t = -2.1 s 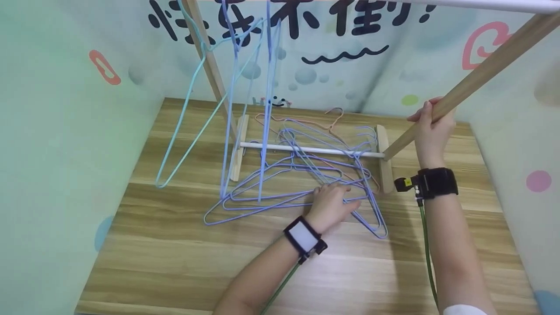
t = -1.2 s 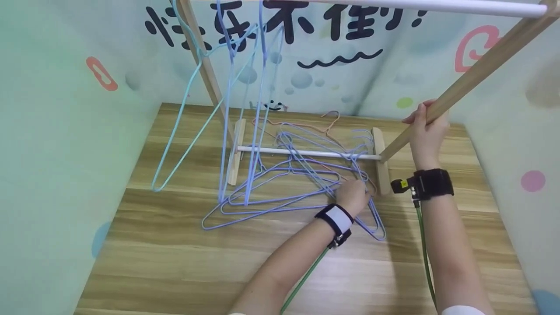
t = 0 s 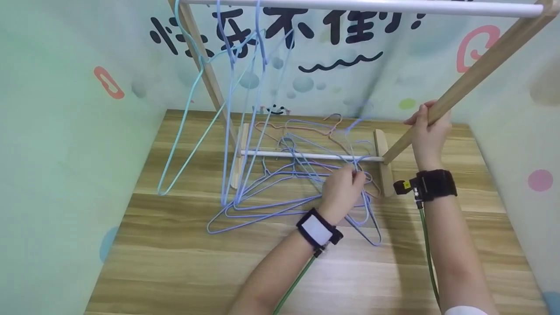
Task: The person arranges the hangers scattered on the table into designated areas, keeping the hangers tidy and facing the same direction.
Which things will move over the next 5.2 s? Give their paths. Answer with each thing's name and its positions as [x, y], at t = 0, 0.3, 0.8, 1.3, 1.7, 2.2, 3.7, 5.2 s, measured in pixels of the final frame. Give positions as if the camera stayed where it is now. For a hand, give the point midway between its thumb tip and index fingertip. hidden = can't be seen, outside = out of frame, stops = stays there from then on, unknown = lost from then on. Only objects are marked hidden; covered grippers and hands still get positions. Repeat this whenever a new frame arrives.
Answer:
blue wire hanger: [339, 162] [351, 148] [342, 134] [341, 120] [323, 112] [310, 106] [302, 112] [291, 109]
left hand: [356, 170] [352, 159] [341, 164] [333, 164] [319, 151] [306, 138] [300, 139] [294, 133]

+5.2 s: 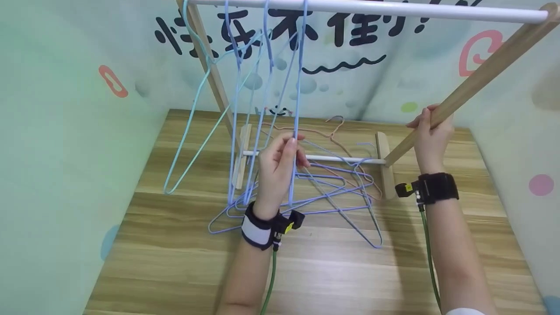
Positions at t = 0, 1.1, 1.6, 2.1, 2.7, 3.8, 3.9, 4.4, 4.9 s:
blue wire hanger: [339, 184] [339, 184] [339, 184] [339, 184] [340, 183] [323, 182] [323, 182] [323, 182] [322, 173]
left hand: [298, 133] [285, 136] [288, 147] [320, 171] [326, 186] [325, 183] [330, 185] [340, 199] [332, 192]

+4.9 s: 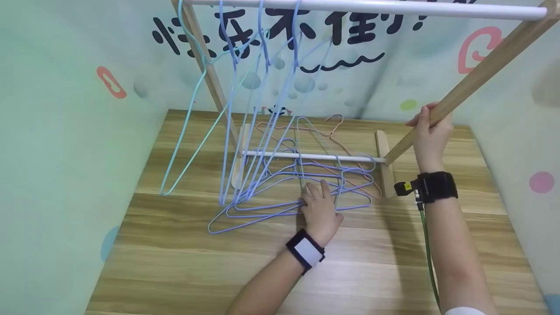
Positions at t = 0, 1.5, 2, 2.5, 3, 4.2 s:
blue wire hanger: [319, 172] [339, 136] [335, 121] [332, 111] [328, 106] [321, 110]
left hand: [331, 191] [329, 177] [327, 169] [324, 155] [320, 144] [315, 143]

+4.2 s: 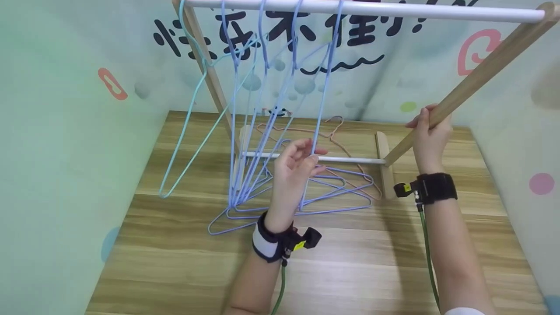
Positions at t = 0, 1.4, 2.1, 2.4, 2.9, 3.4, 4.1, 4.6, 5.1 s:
left hand: [315, 144] [310, 141] [298, 151] [290, 157] [225, 128] [229, 106] [235, 107] stops
right hand: [423, 102] [422, 102] [422, 102] [423, 101] [422, 101] [422, 101] [422, 101] [420, 103] [404, 133]

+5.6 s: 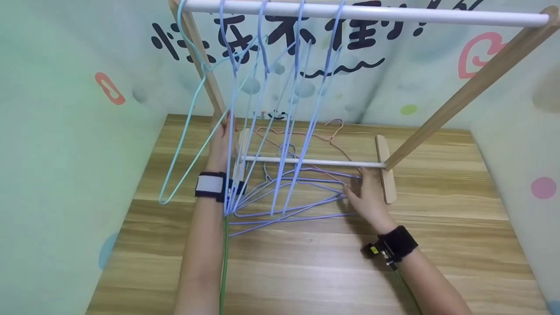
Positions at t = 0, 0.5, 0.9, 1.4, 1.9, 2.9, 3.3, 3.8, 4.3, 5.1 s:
blue wire hanger: [297, 201] [298, 201] [298, 205] [297, 216] [310, 229] [396, 168] [394, 143] [404, 126] [398, 105] [361, 115]
blue wire hanger: [273, 205] [273, 205] [275, 206] [279, 216] stops
blue wire hanger: [300, 192] [300, 192] [299, 198] [299, 213] [299, 217] stops
right hand: [354, 170] [346, 186] [347, 197] [355, 215] [369, 230] [435, 210] [440, 207] [437, 197] [414, 180] [385, 175]

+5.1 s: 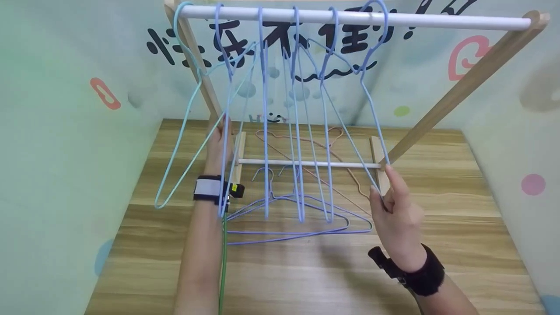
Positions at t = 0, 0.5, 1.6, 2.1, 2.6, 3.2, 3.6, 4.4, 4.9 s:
right hand: [379, 175] [375, 175] [382, 184] [385, 189] [401, 197] [355, 201] [335, 210] [330, 218] [329, 231]

